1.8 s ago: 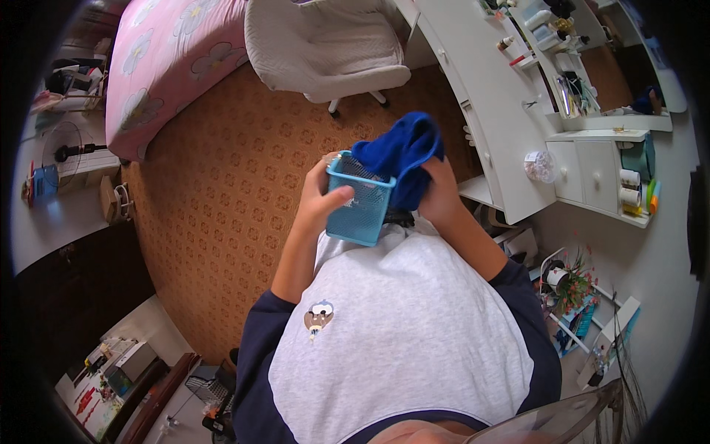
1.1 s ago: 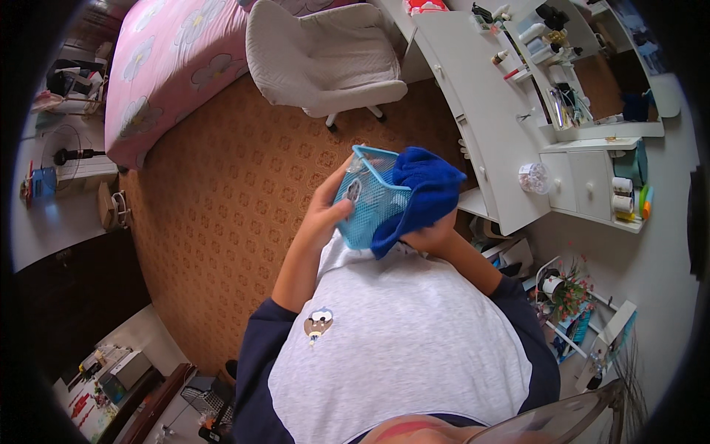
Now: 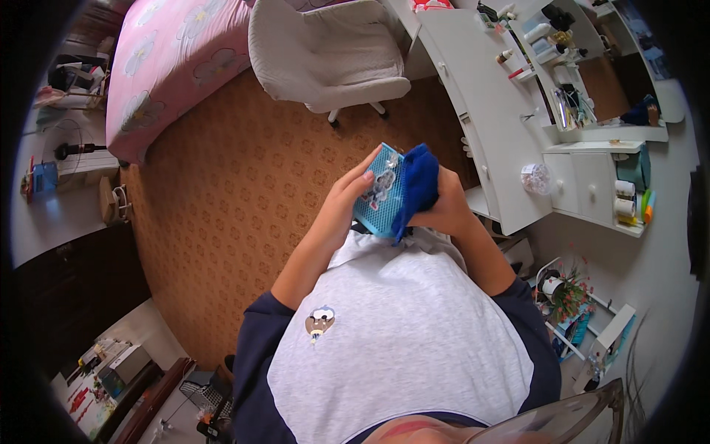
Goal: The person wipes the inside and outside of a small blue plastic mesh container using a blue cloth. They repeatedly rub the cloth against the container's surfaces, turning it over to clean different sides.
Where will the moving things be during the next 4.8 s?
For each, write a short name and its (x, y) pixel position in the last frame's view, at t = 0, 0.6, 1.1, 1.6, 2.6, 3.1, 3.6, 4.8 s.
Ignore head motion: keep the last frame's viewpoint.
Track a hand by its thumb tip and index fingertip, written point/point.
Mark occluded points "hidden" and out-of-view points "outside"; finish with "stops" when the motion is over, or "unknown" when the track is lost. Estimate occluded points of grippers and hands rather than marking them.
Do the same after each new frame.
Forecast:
light blue mesh container: (383, 192) (396, 185) (382, 186) (366, 197) (376, 211) (365, 187) (373, 189) (353, 196)
dark blue cloth: (418, 185) (432, 167) (414, 169) (399, 184) (404, 215) (409, 175) (389, 228) (416, 209)
left hand: (372, 171)/(381, 148) (378, 167)/(382, 147) (366, 170)/(370, 153) (353, 175)/(367, 162) (365, 189)/(381, 184) (336, 171)/(349, 150) (367, 216)/(363, 139) (346, 230)/(340, 163)
right hand: (400, 212)/(407, 175) (412, 192)/(420, 154) (404, 177)/(413, 159) (385, 199)/(396, 175) (398, 236)/(379, 206) (368, 235)/(362, 204) (368, 249)/(351, 210) (416, 238)/(412, 223)

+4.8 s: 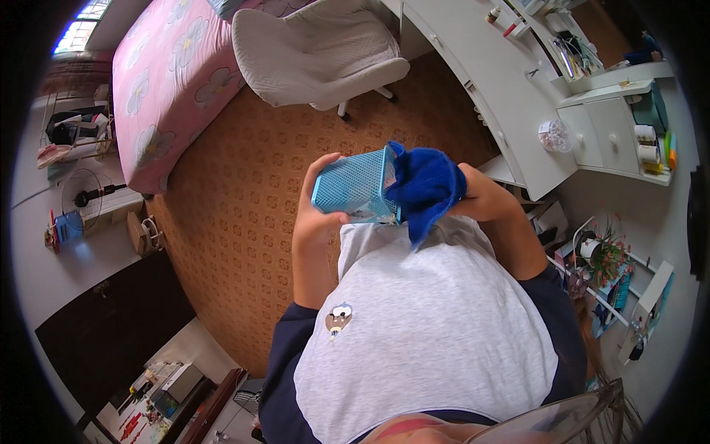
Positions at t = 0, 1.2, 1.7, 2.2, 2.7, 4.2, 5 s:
light blue mesh container: (357, 186) (380, 196) (384, 201) (374, 177) (372, 187) (393, 155) (360, 161)
dark blue cloth: (425, 189) (414, 201) (421, 202) (421, 177) (413, 182) (423, 186) (410, 171)
left hand: (355, 222)/(340, 155) (378, 214)/(364, 158) (368, 207)/(363, 160) (371, 214)/(349, 166) (351, 182)/(360, 164) (398, 226)/(347, 171) (369, 200)/(297, 112)
right hand: (430, 218)/(423, 204) (384, 231)/(375, 191) (406, 233)/(387, 192) (397, 185)/(396, 173) (396, 218)/(400, 195) (400, 194)/(406, 130) (391, 214)/(384, 157)

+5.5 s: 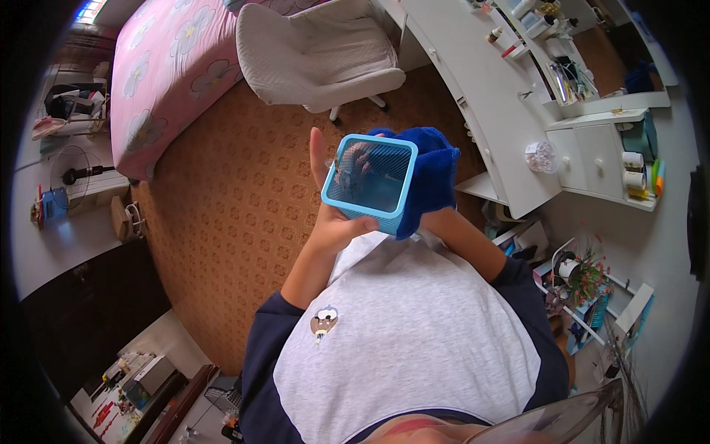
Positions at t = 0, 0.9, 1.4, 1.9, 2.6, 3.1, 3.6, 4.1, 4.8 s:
light blue mesh container: (369, 182) (418, 159) (454, 132) (450, 148) (464, 159) (496, 139) (506, 127) (505, 119) (484, 116)
dark blue cloth: (428, 178) (449, 148) (484, 119) (487, 129) (515, 136) (532, 126) (530, 122) (533, 114) (512, 120)
left hand: (385, 224)/(307, 127) (443, 196)/(402, 107) (420, 116)/(437, 93) (389, 127)/(438, 108) (408, 136)/(458, 110) (459, 141)/(464, 100) (497, 123)/(465, 86) (496, 108)/(465, 78) (532, 141)/(442, 77)
right hand: (390, 182)/(381, 152) (437, 176)/(434, 139) (477, 157)/(463, 114) (485, 141)/(481, 136) (514, 163)/(499, 127) (534, 175)/(519, 126) (533, 170)/(516, 122) (535, 164)/(517, 112) (511, 165)/(485, 105)

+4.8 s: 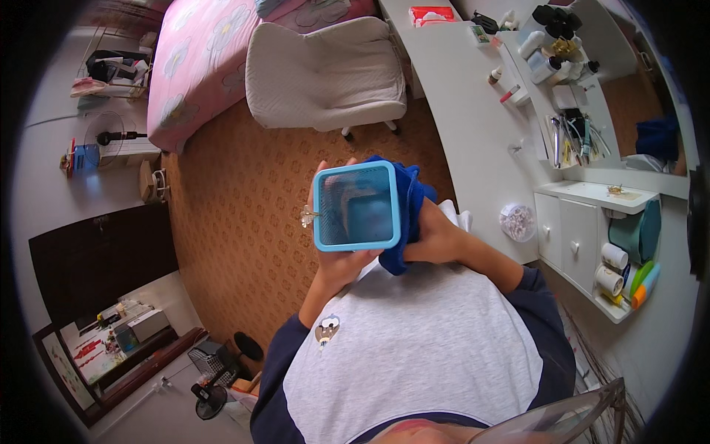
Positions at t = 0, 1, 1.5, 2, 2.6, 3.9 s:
light blue mesh container: (357, 206) (377, 207) (373, 207) (376, 209) (374, 209) (351, 205)
dark blue cloth: (410, 205) (412, 179) (407, 184) (405, 198) (406, 194) (389, 179)
left hand: (386, 244)/(320, 168) (373, 216)/(345, 159) (370, 211)/(339, 169) (355, 209)/(347, 189) (357, 204)/(331, 166) (365, 225)/(326, 166)
right hand: (392, 252)/(379, 188) (397, 195)/(394, 157) (395, 191)/(392, 166) (391, 214)/(391, 174) (394, 218)/(393, 174) (380, 210)/(374, 197)

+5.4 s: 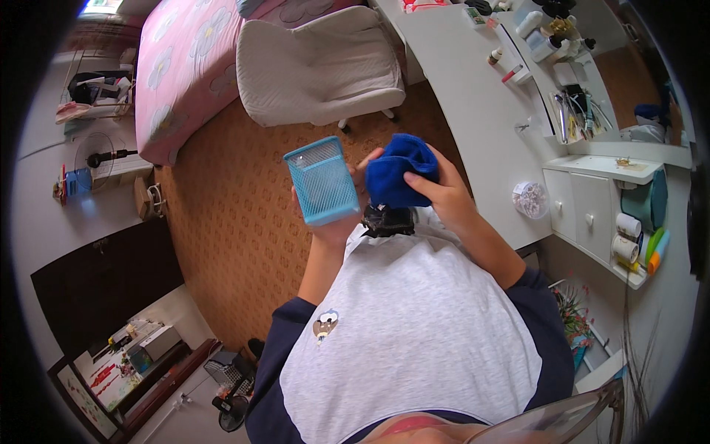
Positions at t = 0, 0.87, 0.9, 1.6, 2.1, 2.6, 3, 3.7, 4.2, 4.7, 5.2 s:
light blue mesh container: (323, 182) (325, 172) (321, 171) (334, 160) (348, 167) (363, 181) (375, 178) (362, 168) (383, 200) (378, 208) (400, 227)
dark blue cloth: (399, 173) (398, 166) (394, 164) (377, 197) (369, 214) (401, 189) (390, 211) (400, 219) (429, 210) (427, 208) (446, 227)
left hand: (290, 190)/(343, 158) (296, 177)/(345, 147) (294, 177)/(340, 147) (299, 167)/(341, 146) (314, 178)/(365, 160) (345, 177)/(386, 167) (339, 173)/(391, 169) (330, 174)/(373, 160) (394, 239)/(373, 187) (377, 240)/(355, 169) (400, 260)/(388, 193)
right hand: (407, 170)/(400, 148) (437, 160)/(426, 146) (425, 168)/(414, 151) (380, 211)/(384, 191) (376, 214)/(369, 196) (405, 194)/(398, 170) (393, 226)/(384, 219) (400, 221)/(400, 199) (409, 228)/(414, 160) (392, 238)/(412, 173) (428, 230)/(439, 199)

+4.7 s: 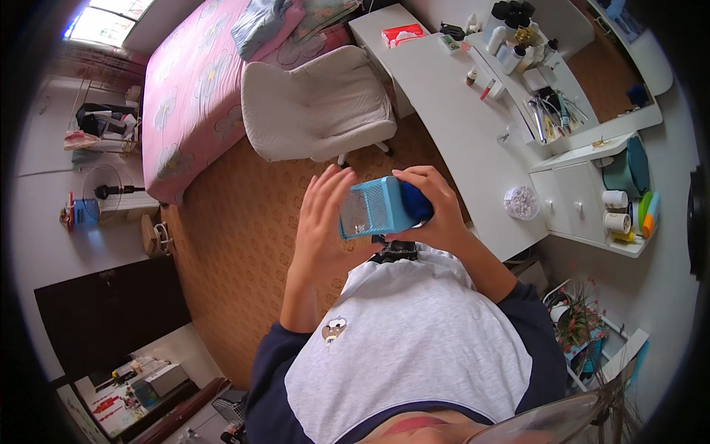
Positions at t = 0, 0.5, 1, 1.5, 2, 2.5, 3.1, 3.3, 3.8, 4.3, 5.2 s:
light blue mesh container: (374, 208) (395, 227) (401, 261) (408, 271) (420, 272) (395, 275) (382, 265) (361, 272) (337, 268) (308, 277) hidden
dark blue cloth: (416, 203) (434, 215) (416, 236) (441, 221) (437, 235) (425, 241) (386, 235) (375, 240) (335, 239) (326, 242) (314, 253)
left hand: (376, 239)/(351, 173) (399, 258)/(382, 199) (403, 286)/(398, 232) (410, 295)/(406, 237) (417, 298)/(414, 246) (420, 296)/(417, 245) (394, 285)/(387, 231) (380, 288)/(374, 234) (345, 291)/(341, 242) (323, 292)/(330, 249) (320, 298)/(327, 254)
right hand: (389, 235)/(399, 174) (418, 220)/(424, 193) (413, 242)/(401, 233) (421, 261)/(410, 257) (437, 242)/(425, 235) (411, 274)/(404, 267) (376, 249)/(373, 241) (362, 261)/(359, 255) (328, 251)/(325, 245) (310, 273)/(306, 267) (300, 282)/(295, 273)

